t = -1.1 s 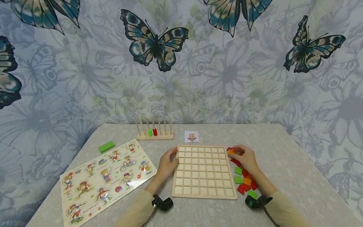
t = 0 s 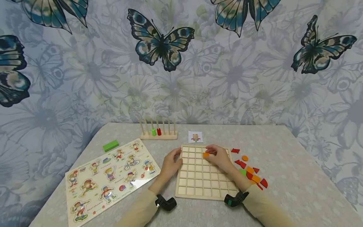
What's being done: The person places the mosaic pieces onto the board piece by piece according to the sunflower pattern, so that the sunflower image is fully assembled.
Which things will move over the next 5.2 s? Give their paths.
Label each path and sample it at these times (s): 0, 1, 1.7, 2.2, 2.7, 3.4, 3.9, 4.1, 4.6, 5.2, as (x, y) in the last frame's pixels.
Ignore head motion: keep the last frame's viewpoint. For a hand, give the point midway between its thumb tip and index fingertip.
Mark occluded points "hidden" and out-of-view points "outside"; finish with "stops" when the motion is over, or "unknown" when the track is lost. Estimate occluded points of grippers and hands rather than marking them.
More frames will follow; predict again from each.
red triangle tile: (237, 151) (237, 151) (237, 151) (237, 151) (236, 148) (214, 155) stops
right hand: (200, 152) (211, 145) (232, 145) (233, 147) (231, 145) (209, 151) (209, 153) (209, 154) (210, 152) (229, 146)

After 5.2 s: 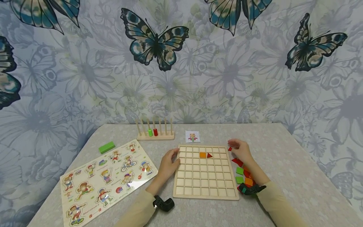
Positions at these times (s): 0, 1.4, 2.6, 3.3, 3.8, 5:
red triangle tile: (230, 149) (213, 149) (196, 155) stops
right hand: (225, 145) (208, 147) (191, 153) (200, 146) (220, 148) (235, 152)

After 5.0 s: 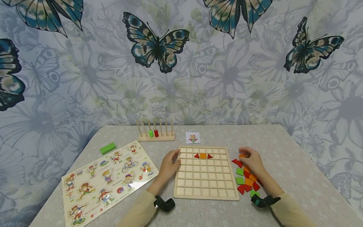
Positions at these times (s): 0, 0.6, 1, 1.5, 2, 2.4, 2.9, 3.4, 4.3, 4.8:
orange round tile: (242, 156) (235, 155) (214, 157) (204, 161) stops
right hand: (235, 153) (227, 152) (206, 155) (197, 159) (197, 158) (201, 156) (222, 155) (236, 160) (239, 162) (241, 162)

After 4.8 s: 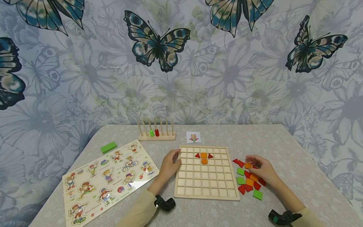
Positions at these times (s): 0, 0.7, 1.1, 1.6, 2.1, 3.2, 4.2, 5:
orange square tile: (248, 165) (227, 162) (216, 161) (212, 161) stops
right hand: (242, 162) (221, 159) (210, 158) (206, 159) (205, 160) (225, 162) (245, 172) (248, 170)

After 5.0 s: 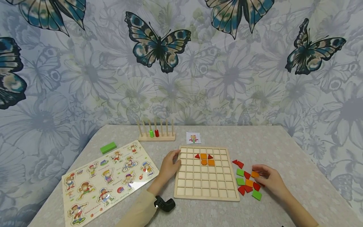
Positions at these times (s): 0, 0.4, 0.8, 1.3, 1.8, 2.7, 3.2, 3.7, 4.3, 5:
orange square tile: (255, 175) (251, 171) (236, 166) (214, 162) (200, 162) stops
right hand: (248, 172) (243, 169) (229, 164) (207, 160) (193, 160) (191, 159) (194, 158) (209, 158) (230, 166) (243, 178)

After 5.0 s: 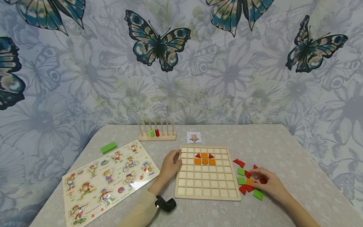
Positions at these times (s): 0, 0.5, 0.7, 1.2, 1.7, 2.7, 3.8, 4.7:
orange square tile: (250, 182) (253, 179) (253, 179) (248, 175) (235, 172) (205, 165) (205, 168) (205, 168)
right hand: (245, 177) (246, 175) (246, 175) (241, 173) (228, 169) (199, 163) (202, 163) (231, 158)

